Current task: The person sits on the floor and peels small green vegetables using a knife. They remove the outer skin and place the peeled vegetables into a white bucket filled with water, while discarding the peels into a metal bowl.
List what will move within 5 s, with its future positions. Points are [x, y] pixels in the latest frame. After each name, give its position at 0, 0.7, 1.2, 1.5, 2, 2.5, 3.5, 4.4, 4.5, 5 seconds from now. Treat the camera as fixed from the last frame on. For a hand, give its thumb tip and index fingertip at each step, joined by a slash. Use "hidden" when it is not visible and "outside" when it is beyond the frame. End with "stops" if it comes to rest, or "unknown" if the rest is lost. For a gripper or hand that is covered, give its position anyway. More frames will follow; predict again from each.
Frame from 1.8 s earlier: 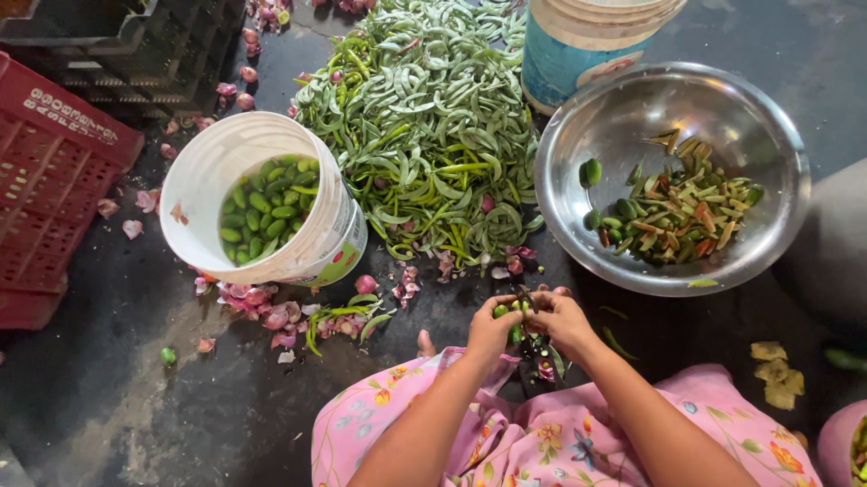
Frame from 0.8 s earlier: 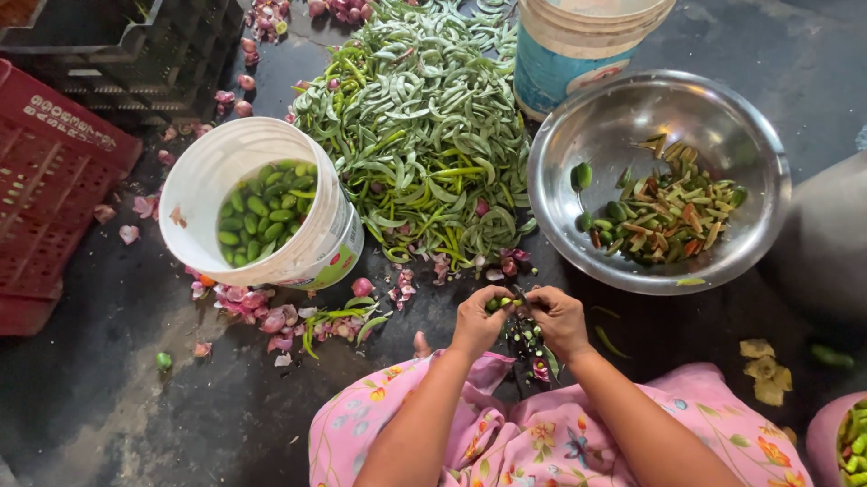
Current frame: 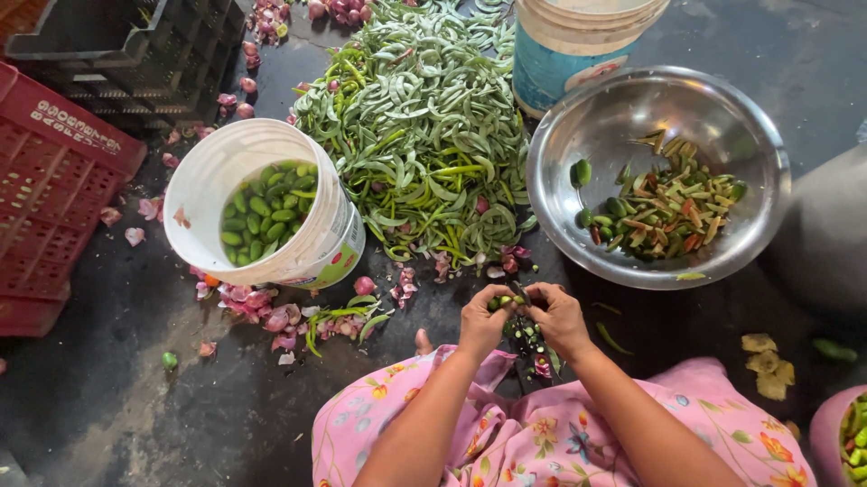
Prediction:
small green ivy gourd: [512, 300] [513, 301] [575, 279] hidden hidden hidden hidden hidden hidden hidden
left hand: [512, 304]/[512, 296] [515, 305]/[510, 302] [512, 308]/[516, 295] [524, 316]/[521, 306] [523, 328]/[521, 309] [519, 316]/[516, 304] [512, 307]/[512, 302] [514, 309]/[514, 304] [512, 310]/[513, 305] [512, 302]/[510, 302]
right hand: [523, 306]/[523, 294] [522, 304]/[523, 296] [573, 285]/[579, 272] [557, 306]/[556, 307] [531, 310]/[531, 316] [533, 311]/[532, 299] [526, 307]/[524, 301] [529, 308]/[528, 298] [529, 307]/[527, 298] [524, 308]/[521, 293]

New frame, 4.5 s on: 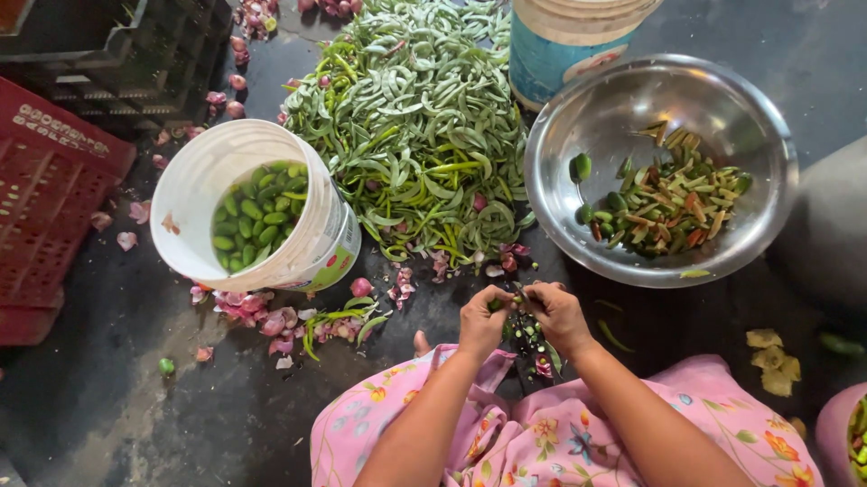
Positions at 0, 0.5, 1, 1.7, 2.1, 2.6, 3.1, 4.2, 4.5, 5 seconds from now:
small green ivy gourd: [516, 299] [515, 294] [522, 294] [541, 307] hidden hidden hidden hidden hidden hidden
left hand: [508, 306]/[509, 301] [509, 299]/[506, 298] [515, 298]/[512, 296] [525, 303]/[525, 305] [516, 322]/[519, 305] [517, 312]/[517, 310] [517, 320]/[518, 300] [514, 302]/[506, 291] [513, 309]/[514, 292] [504, 302]/[502, 292]
right hand: [525, 303]/[523, 294] [520, 304]/[517, 289] [522, 306]/[522, 289] [544, 309]/[538, 297] [597, 278]/[602, 262] [527, 329]/[528, 316] [528, 315]/[525, 303] [522, 319]/[525, 306] [525, 311]/[526, 301] [519, 303]/[522, 298]

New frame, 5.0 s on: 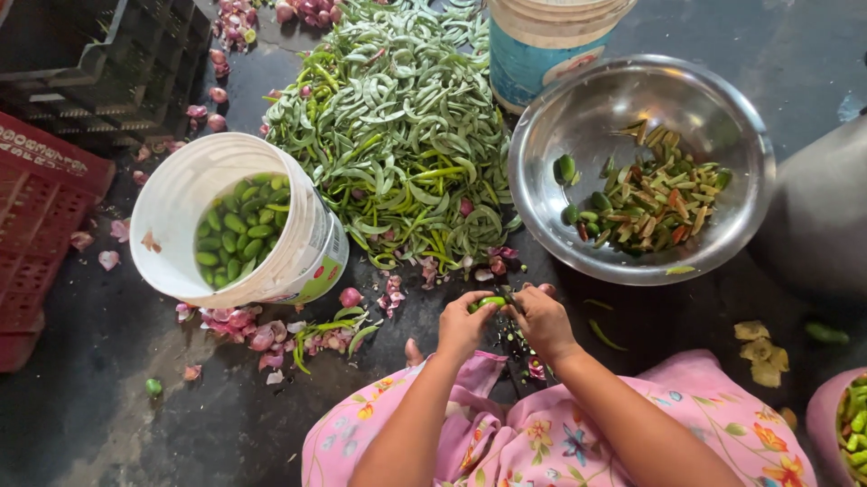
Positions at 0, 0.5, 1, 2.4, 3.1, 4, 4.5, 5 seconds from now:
small green ivy gourd: [492, 302] [504, 312] [512, 311] [503, 307] [503, 310] [505, 306] [508, 304] [510, 314]
left hand: [493, 307]/[491, 296] [507, 324]/[492, 304] [510, 322]/[507, 304] [496, 303]/[492, 297] [503, 318]/[499, 306] [495, 312]/[492, 306] [501, 310]/[499, 301] [502, 319]/[500, 312]
right hand: [508, 308]/[510, 303] [518, 320]/[519, 299] [520, 324]/[515, 303] [509, 298]/[502, 293] [512, 321]/[512, 307] [505, 315]/[507, 312] [512, 318]/[513, 306] [517, 318]/[513, 308]

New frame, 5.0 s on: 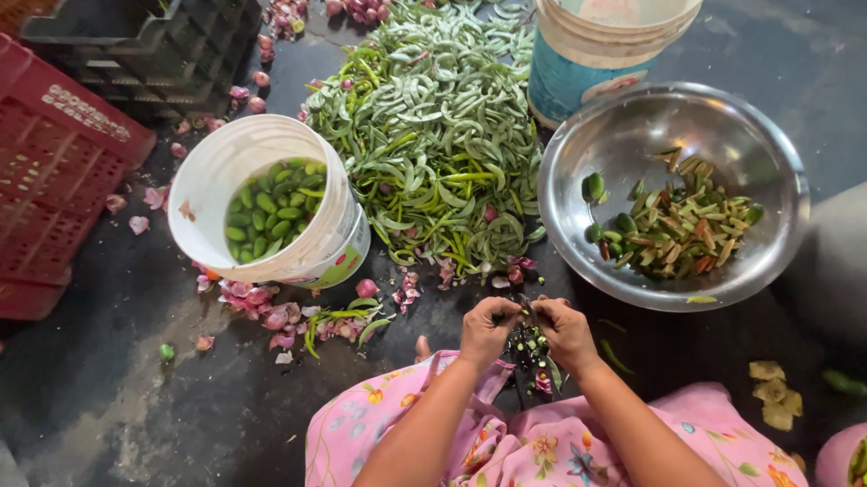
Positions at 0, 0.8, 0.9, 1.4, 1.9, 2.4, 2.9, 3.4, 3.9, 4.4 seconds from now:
right hand: [532, 317]/[529, 307] [528, 316]/[523, 316] [526, 318]/[522, 318] [525, 338]/[528, 321] [532, 325]/[528, 316] [530, 319]/[528, 306] [528, 313]/[526, 304] [534, 318]/[529, 304] [528, 312]/[522, 302] [524, 317]/[526, 307]

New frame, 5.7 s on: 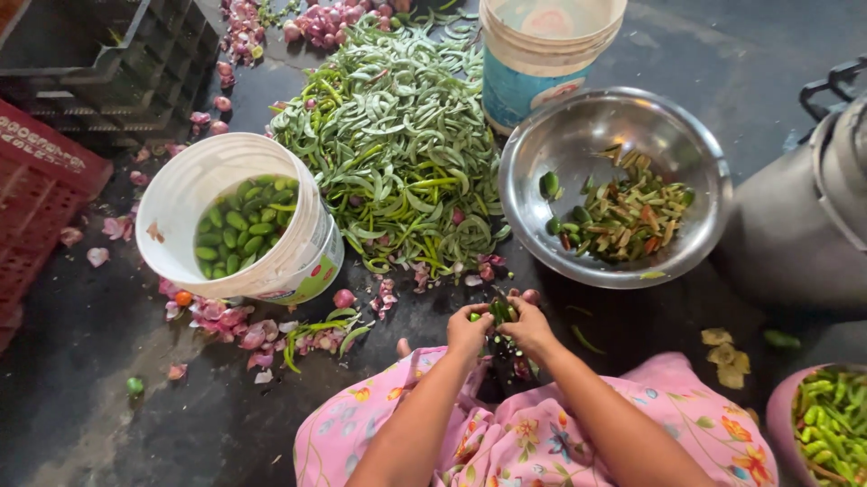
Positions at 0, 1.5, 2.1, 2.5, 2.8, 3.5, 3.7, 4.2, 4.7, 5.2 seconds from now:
small green ivy gourd: [474, 317] [485, 324] [495, 321] [491, 316] [487, 311] [483, 319] [483, 317] [489, 324] [495, 318] [496, 320]
left hand: [491, 316]/[490, 309] [489, 336]/[487, 312] [493, 327]/[493, 310] stops
right hand: [498, 326]/[496, 307] [509, 328]/[506, 319] [505, 325]/[504, 317] [499, 321]/[502, 323] [506, 335]/[513, 327] [499, 322]/[497, 316] [498, 320]/[497, 315] [511, 326]/[509, 316] [505, 325]/[500, 311] [502, 326]/[497, 315]

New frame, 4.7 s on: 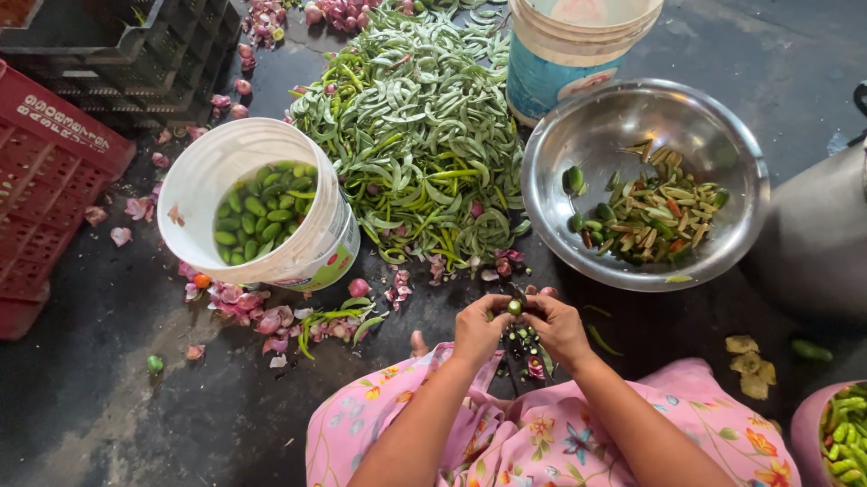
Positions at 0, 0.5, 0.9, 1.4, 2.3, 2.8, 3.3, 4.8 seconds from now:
right hand: [523, 314]/[519, 300] [521, 315]/[516, 304] [517, 311]/[513, 302] [514, 306]/[510, 309] [525, 314]/[521, 311] [514, 317]/[512, 315] [520, 315]/[516, 310] [521, 329]/[519, 318]

